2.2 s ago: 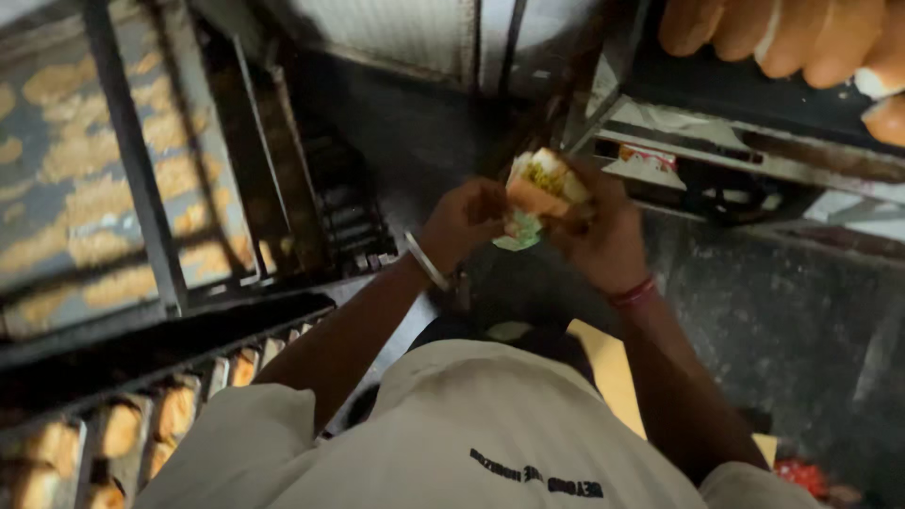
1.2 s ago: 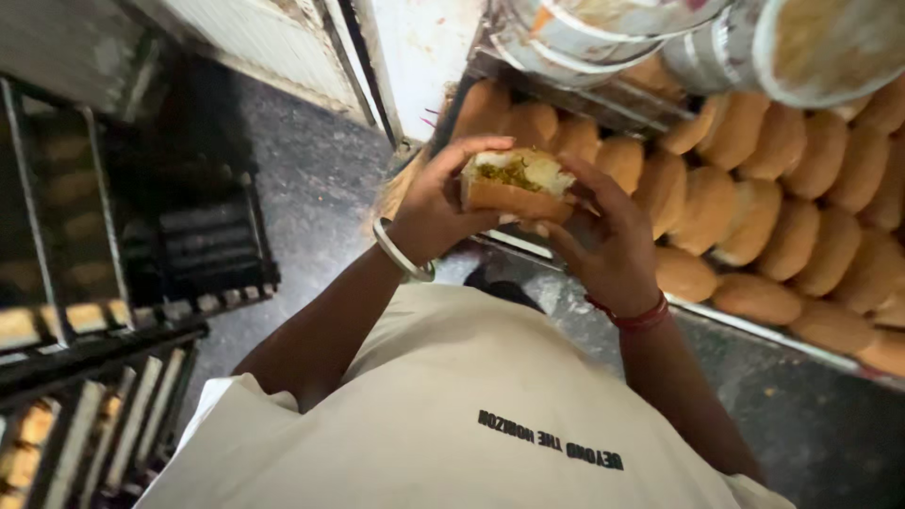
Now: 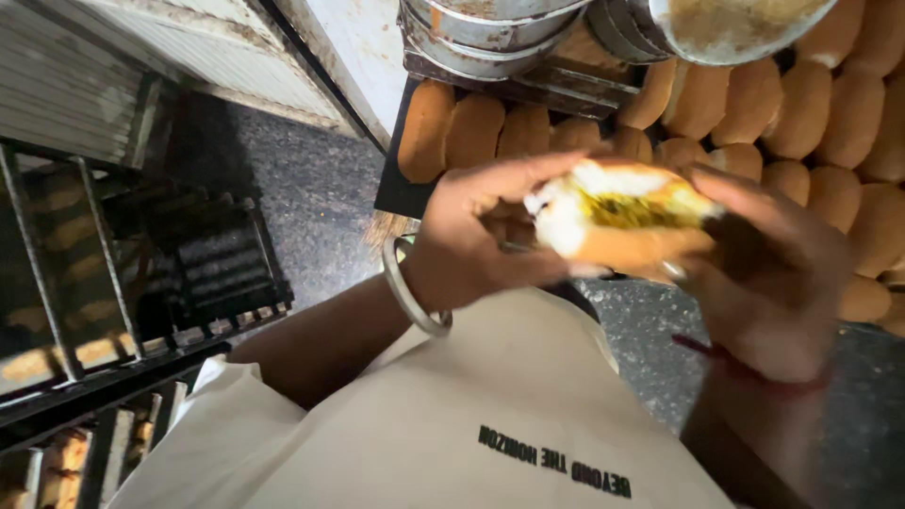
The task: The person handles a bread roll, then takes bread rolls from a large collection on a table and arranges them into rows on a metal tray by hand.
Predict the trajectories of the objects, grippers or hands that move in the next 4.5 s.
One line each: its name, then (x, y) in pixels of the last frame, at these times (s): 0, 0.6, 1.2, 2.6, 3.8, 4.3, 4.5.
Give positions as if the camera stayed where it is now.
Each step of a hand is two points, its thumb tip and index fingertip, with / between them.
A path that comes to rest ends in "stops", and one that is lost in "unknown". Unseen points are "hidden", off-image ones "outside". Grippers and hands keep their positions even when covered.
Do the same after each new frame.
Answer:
stuffed bread roll with yellow filling: (622, 215) hidden hidden (430, 217) (429, 201) (515, 260) (515, 260)
left hand: (582, 276)/(583, 163) (512, 375)/(607, 377) (461, 402)/(539, 385) (447, 244)/(439, 208) (429, 228)/(427, 208) (468, 263)/(457, 219) (563, 284)/(563, 235)
right hand: (649, 263)/(677, 194) (701, 277)/(718, 205) (676, 321)/(678, 257) (481, 240)/(481, 219) (471, 239)/(469, 212) (576, 300)/(596, 293) (673, 338)/(690, 349)

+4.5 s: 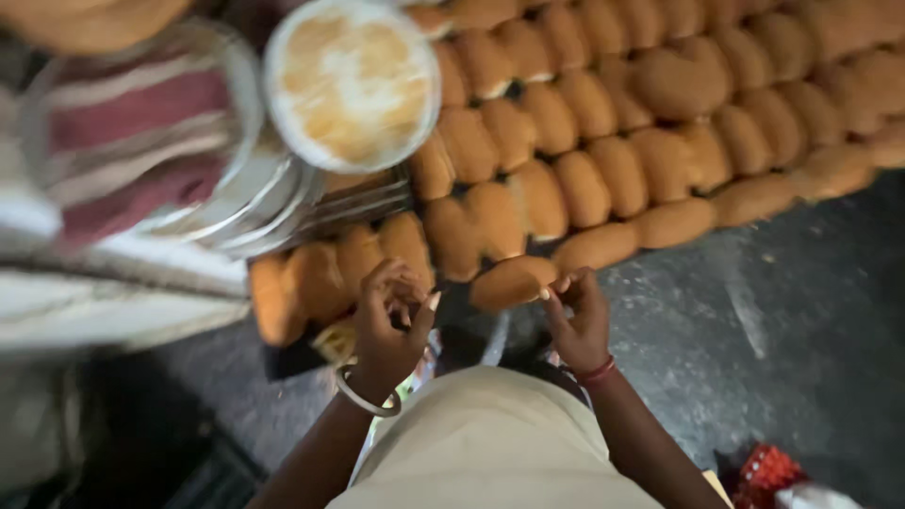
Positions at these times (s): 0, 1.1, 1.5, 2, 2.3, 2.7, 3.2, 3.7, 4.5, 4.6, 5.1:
left hand: (427, 304)/(402, 267) outside outside outside outside outside outside outside outside outside outside
right hand: (544, 288)/(562, 289) outside outside outside outside outside outside outside outside outside unknown

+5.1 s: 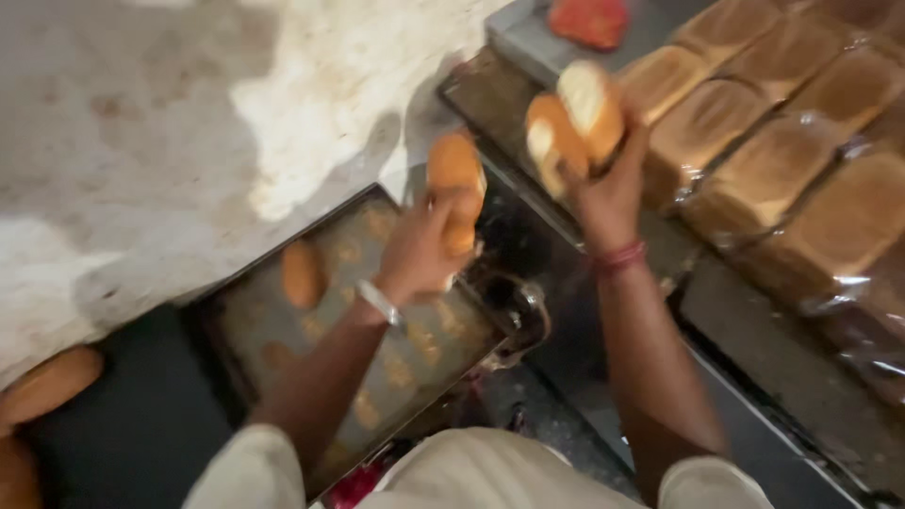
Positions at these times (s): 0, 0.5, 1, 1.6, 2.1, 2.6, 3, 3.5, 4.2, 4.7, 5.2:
pair of end-to-end bread rolls: (455, 191) (505, 40) (505, 40) (505, 40) hidden hidden hidden hidden hidden hidden hidden
pair of bread rolls: (574, 127) (573, 13) (573, 13) (573, 13) hidden hidden hidden hidden hidden hidden hidden
oval bread roll: (301, 273) (301, 273) (257, 240) (617, 34) hidden hidden hidden hidden hidden hidden hidden
left hand: (481, 249)/(467, 194) (477, 209)/(471, 178) (304, 267)/(286, 243) (593, 98)/(580, 50) (505, 382)/(495, 351) (372, 508)/(348, 484) outside outside outside outside outside
right hand: (561, 164)/(622, 106) (521, 239)/(543, 187) (419, 312)/(423, 272) (620, 330)/(630, 298) (563, 344)/(557, 336) (411, 415)/(404, 400) outside/(320, 502) outside outside outside outside

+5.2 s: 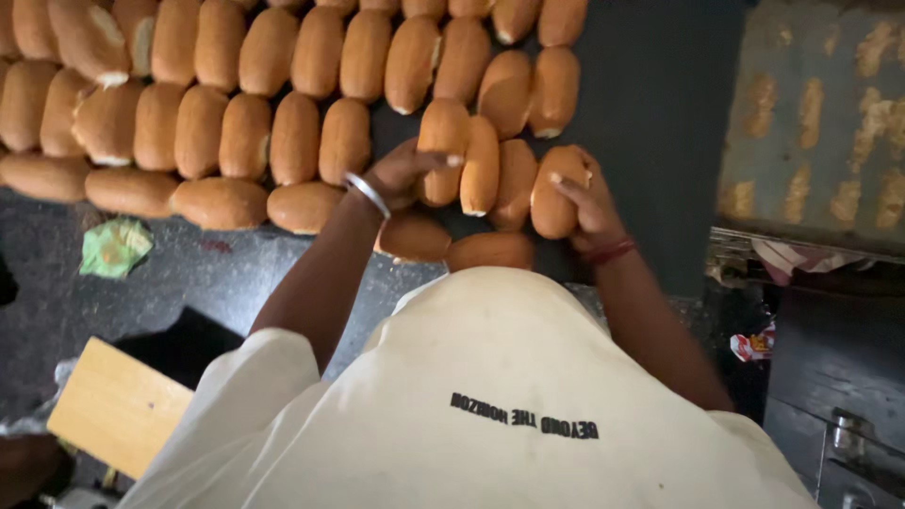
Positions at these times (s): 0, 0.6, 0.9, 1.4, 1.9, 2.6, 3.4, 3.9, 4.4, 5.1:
bunch of four bread rolls: (498, 173) (587, 163) (778, 127) outside outside stops
oval bread roll: (489, 253) (489, 253) (489, 253) (489, 253) (489, 253) (613, 174) (865, 107) (836, 56) outside outside
oval bread roll: (414, 238) (414, 238) (414, 238) (414, 238) (414, 238) (495, 227) (800, 122) (797, 52) (903, 28) (903, 28)
pair of bread rolls: (529, 93) (529, 93) (529, 93) (529, 93) (529, 93) (529, 93) (529, 93) (529, 93) (633, 56) (705, 148)
left hand: (450, 159)/(461, 139) (542, 178)/(537, 132) (733, 142)/(720, 92) outside (768, 163)/(775, 154) (525, 258)/(486, 197) (765, 170)/(787, 96) (777, 92)/(778, 56) (669, 80)/(649, 29) (656, 200)/(654, 117)
right hand: (557, 176)/(566, 146) (649, 164)/(608, 146) (842, 148)/(800, 117) outside (864, 39)/(854, 36) (592, 202)/(614, 151) (826, 124)/(885, 96) (790, 86)/(846, 41) (711, 78)/(745, 35) (693, 181)/(709, 128)

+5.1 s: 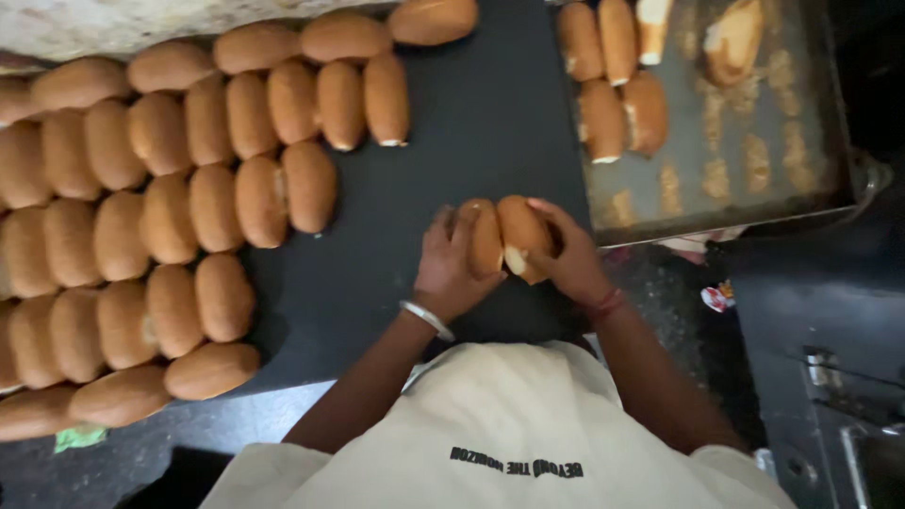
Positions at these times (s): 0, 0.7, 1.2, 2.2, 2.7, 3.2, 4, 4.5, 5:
bunch of four bread rolls: (643, 35) (643, 35) (689, 13) (697, 42) (692, 39) (692, 35) (711, 44) stops
pair of bread rolls: (502, 238) (704, 98) (773, 130) stops
pair of bread rolls: (317, 103) (317, 103) (317, 103) (317, 103) (317, 103) (317, 103) (404, 115) (451, 173) (489, 212)
oval bread roll: (387, 99) (387, 99) (387, 99) (387, 99) (387, 99) (387, 99) (463, 92) (517, 240) (583, 272)
oval bread roll: (310, 185) (310, 185) (310, 185) (310, 185) (310, 185) (310, 185) (376, 185) (369, 248) (360, 248)
left hand: (500, 275)/(472, 205) (677, 123)/(649, 77) (714, 45)/(720, 11) (682, 78)/(667, 9) (657, 38)/outside (657, 94)/(621, 45) (432, 135)/(379, 93) (469, 184)/(409, 146) (492, 224)/(426, 178)
right hand: (524, 253)/(526, 203) (683, 130)/(713, 68) (711, 9)/outside (728, 39)/outside (745, 39)/(757, 6) (722, 52)/(753, 5) (436, 118)/(450, 69) (515, 219)/(563, 144) (533, 251)/(546, 205)

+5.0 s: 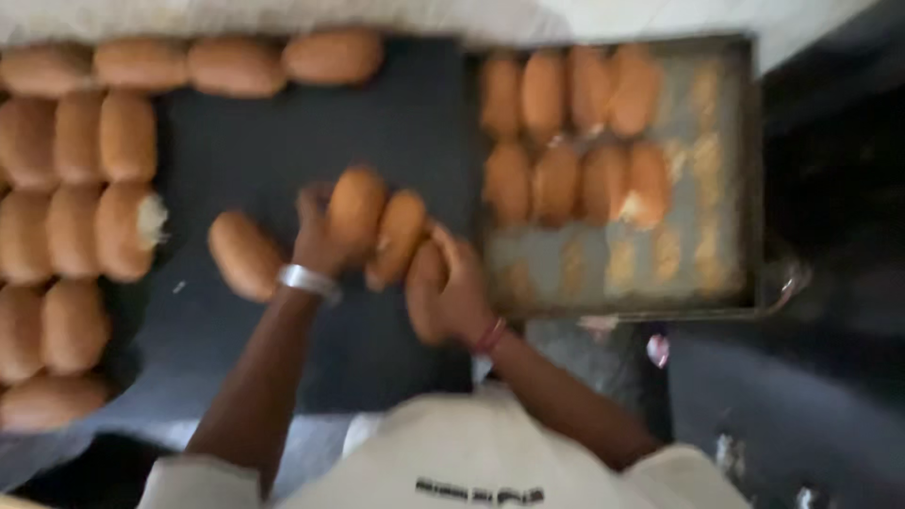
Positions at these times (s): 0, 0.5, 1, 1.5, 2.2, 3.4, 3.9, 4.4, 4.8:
pair of bread rolls: (626, 184) (626, 184) (626, 184) (689, 119) (724, 146) stops
pair of bread rolls: (376, 225) (666, 86) (707, 37) (697, 36) (713, 34) (776, 74) stops
oval bread roll: (428, 290) (749, 158) (831, 60) (713, 131) (751, 167) stops
oval bread roll: (247, 256) (247, 256) (247, 256) (247, 256) (247, 256) (338, 214) (434, 241) (809, 174) (767, 153)
bread roll with torn side: (129, 230) (129, 230) (129, 230) (129, 230) (129, 230) (129, 230) (269, 185) (311, 153) (658, 158)
left hand: (383, 237)/(322, 185) (664, 115)/(597, 76) (705, 80)/(689, 38) (686, 182)/(689, 138) (674, 70)/outside (435, 235)/(401, 195) (300, 207)/(262, 178) (332, 157)/(281, 144) (610, 194)/(591, 148)
right hand: (420, 267)/(434, 223) (695, 138)/(703, 94) (777, 58)/(778, 6) (717, 116)/(712, 118) (715, 61)/(754, 27) (479, 236)/(482, 190) (446, 277)/(435, 235) (781, 205)/(833, 157) (767, 169)/(796, 139)

